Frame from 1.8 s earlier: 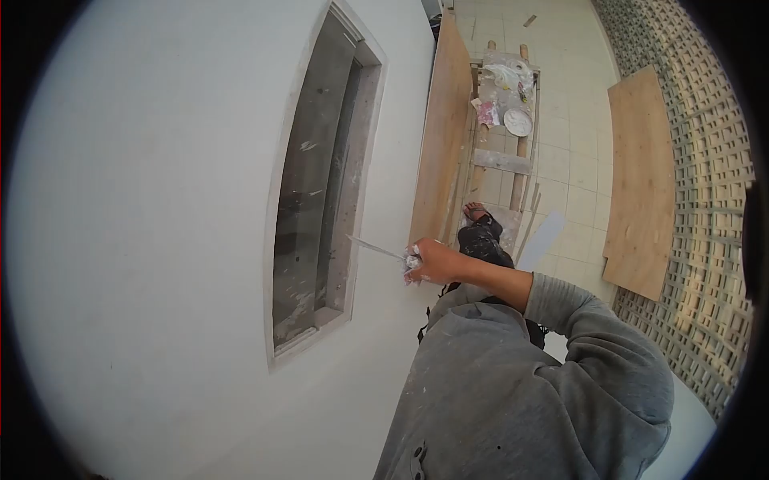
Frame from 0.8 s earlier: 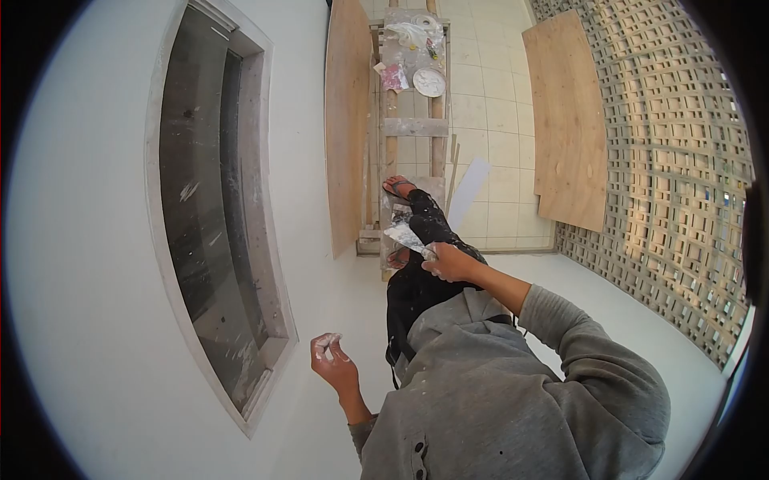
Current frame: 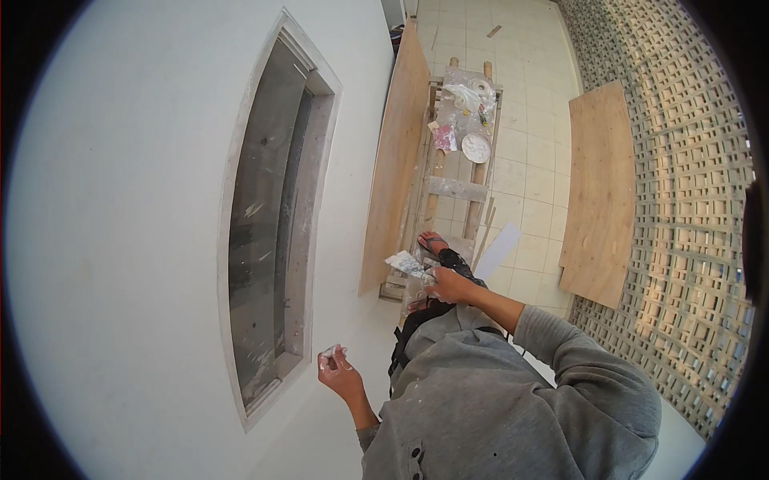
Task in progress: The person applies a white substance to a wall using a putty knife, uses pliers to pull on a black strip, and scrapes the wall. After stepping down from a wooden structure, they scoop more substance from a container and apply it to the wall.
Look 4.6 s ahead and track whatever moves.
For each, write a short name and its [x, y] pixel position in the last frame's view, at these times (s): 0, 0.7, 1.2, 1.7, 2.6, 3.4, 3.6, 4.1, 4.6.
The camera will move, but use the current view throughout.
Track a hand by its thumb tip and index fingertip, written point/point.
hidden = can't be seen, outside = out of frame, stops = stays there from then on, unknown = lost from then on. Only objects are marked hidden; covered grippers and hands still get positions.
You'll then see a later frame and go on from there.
putty knife with green handle: [417, 270] [390, 256] [382, 272] [436, 277] [519, 153] [554, 168] [549, 132] [506, 30] [474, 6]
left hand: [331, 348]/[339, 354] [339, 347]/[341, 353] [325, 363]/[339, 363] [351, 324]/[353, 329] [366, 34]/[363, 40] [404, 11]/[401, 22] outside outside [433, 11]/[434, 17]
right hand: [425, 290]/[432, 283] [406, 281]/[409, 264] [396, 282]/[402, 270] [448, 299]/[447, 289] [520, 157]/[520, 162] [552, 172]/[550, 175] [547, 136]/[544, 139] [508, 32]/[508, 35] [478, 9]/[478, 12]

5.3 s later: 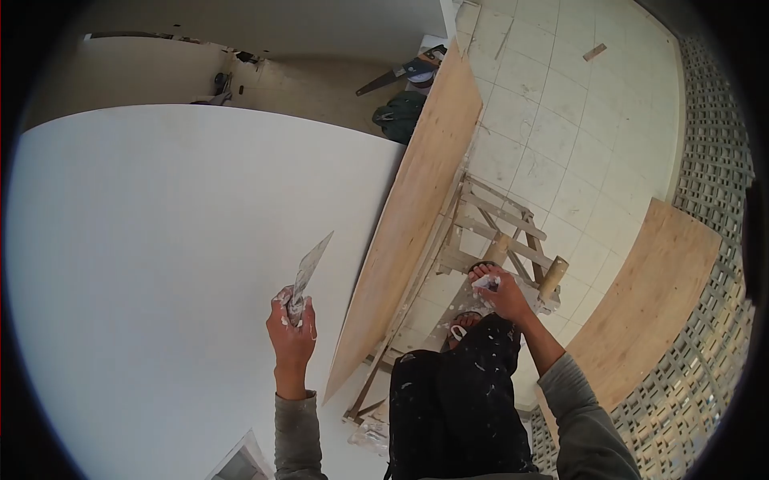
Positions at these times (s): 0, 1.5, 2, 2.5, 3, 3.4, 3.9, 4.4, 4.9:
putty knife with green handle: [303, 280] hidden hidden hidden [219, 262] [190, 192] [349, 383] outside outside
metal pincer pliers: hidden [389, 116] [389, 116] [391, 116] [400, 114] [76, 403] [181, 390] [187, 383] [232, 371]

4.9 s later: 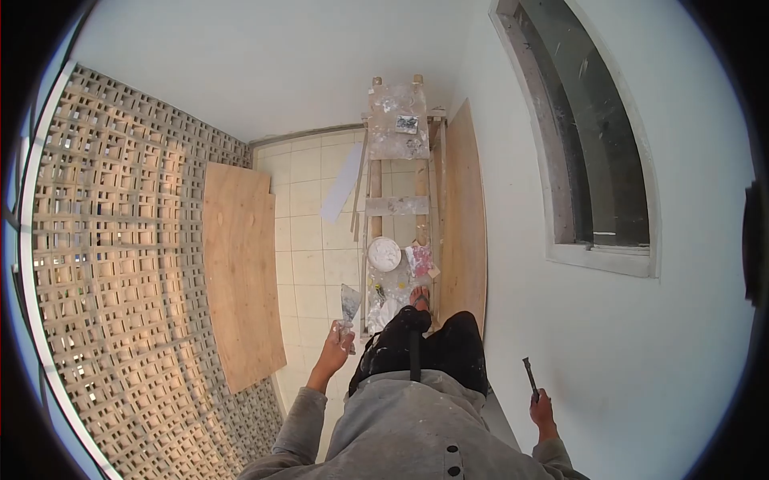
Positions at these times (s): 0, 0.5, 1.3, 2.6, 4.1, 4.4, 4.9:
putty knife with green handle: [347, 316] [348, 233] outside hidden hidden hidden hidden
metal pincer pliers: [531, 379] [492, 273] [525, 25] hidden hidden hidden hidden
left hand: [354, 335]/[352, 327] [361, 249]/[354, 232] outside unknown
right hand: [532, 393]/[535, 392] [493, 282]/[495, 283] [522, 36]/[533, 38] unknown

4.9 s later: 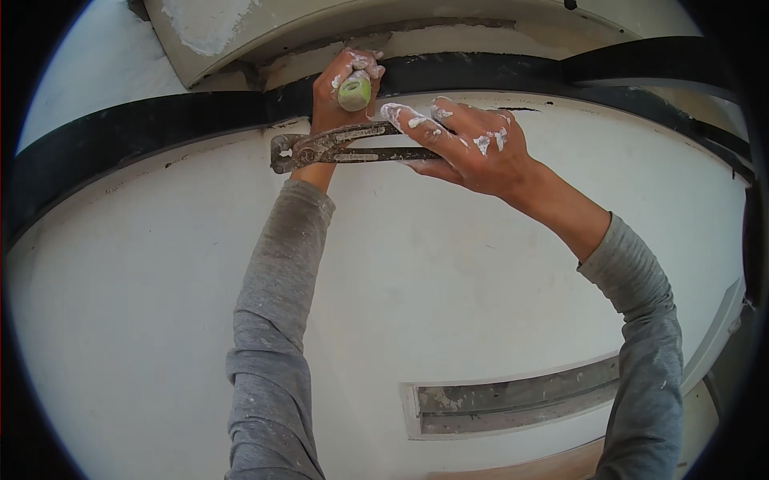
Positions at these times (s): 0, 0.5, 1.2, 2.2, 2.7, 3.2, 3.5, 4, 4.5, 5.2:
putty knife with green handle: [358, 74] [358, 76] [358, 74] [356, 71] [355, 71] [350, 58] [355, 67] [351, 63] [380, 73] [384, 64]
metal pincer pliers: [346, 144] [345, 186] [366, 118] [339, 222] [346, 138] [341, 128] [363, 112] [356, 132] [407, 212] [387, 194]
left hand: [381, 69]/[374, 71] [380, 69]/[373, 71] [379, 69]/[372, 72] [379, 71]/[371, 69] [380, 69]/[373, 69] [379, 59]/[368, 58] [377, 64]/[371, 66] [377, 61]/[369, 62] [403, 72]/[396, 70] [406, 64]/[403, 59]
right hand: [413, 159]/[392, 122] [424, 179]/[418, 144] [425, 152]/[422, 114] [420, 200]/[410, 167] [422, 155]/[416, 126] [414, 136]/[419, 107] [423, 130]/[421, 101] [430, 139]/[425, 120] [470, 217]/[480, 193] [469, 196]/[477, 168]

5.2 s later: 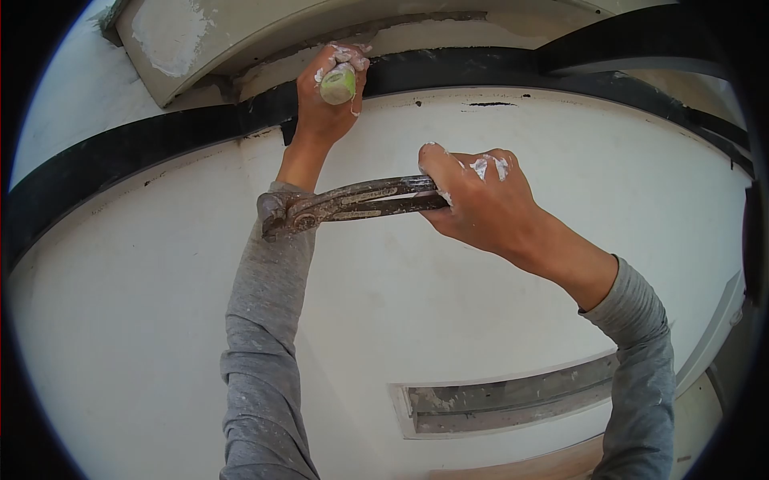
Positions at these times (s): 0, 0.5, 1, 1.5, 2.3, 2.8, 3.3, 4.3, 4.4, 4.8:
putty knife with green handle: [342, 70] [340, 68] [341, 67] [340, 62] [341, 65] [352, 79] [374, 67] [375, 68] [373, 68] [365, 67]
metal pincer pliers: [346, 203] [304, 215] [352, 117] [306, 140] [311, 159] [358, 217] [373, 198] [350, 181] [351, 181] [342, 181]
left hand: [365, 67]/[360, 64] [366, 65]/[359, 63] [365, 60]/[357, 58] [361, 61]/[354, 57] [362, 70]/[353, 61] [378, 75]/[368, 77] [397, 62]/[391, 62] stops
right hand: [432, 200]/[437, 172] [395, 153]/[396, 117] [422, 132]/[422, 103] [390, 144]/[393, 113] [400, 152]/[400, 119] [442, 204]/[439, 181] [460, 195]/[453, 168] [448, 184]/[447, 140] [451, 181]/[448, 141] [441, 157]/[439, 122]

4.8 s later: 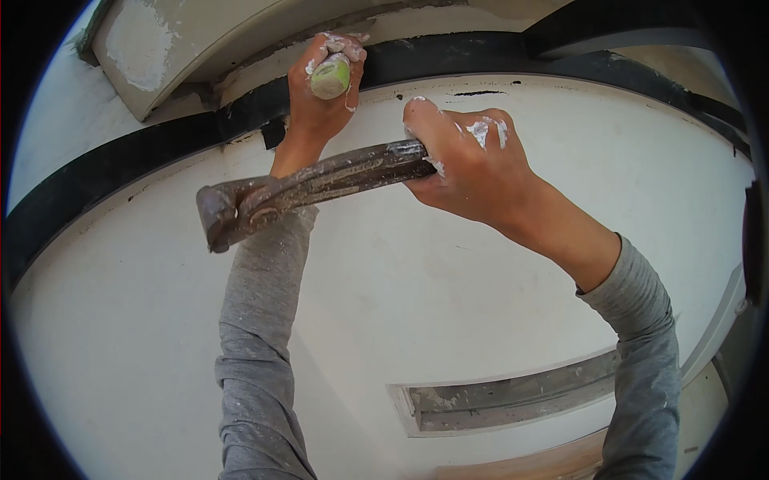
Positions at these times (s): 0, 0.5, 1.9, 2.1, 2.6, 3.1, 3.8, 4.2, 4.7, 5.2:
putty knife with green handle: [335, 62] [325, 75] [456, 51] [458, 52] [458, 51] [456, 48] [457, 46] [455, 47] [450, 49] [458, 68]
metal pincer pliers: [312, 186] [318, 187] [462, 102] [458, 147] [459, 119] [456, 120] [452, 99] [444, 104] [450, 105] [475, 181]
left hand: [364, 56]/[357, 55] [354, 62]/[347, 62] [467, 74]/[473, 48] [471, 67]/[472, 46] [473, 57]/[474, 46] [470, 55]/[470, 48] [472, 45]/[472, 44] [469, 52]/[468, 49] [464, 49]/[463, 45] [476, 85]/[483, 72]
right hand: [419, 153]/[413, 116] [426, 172]/[421, 144] [510, 144]/[527, 125] [506, 150]/[527, 131] [508, 142]/[522, 122] [506, 147]/[522, 127] [496, 141]/[511, 112] [499, 140]/[515, 116] [505, 135]/[517, 109] [522, 186]/[538, 173]

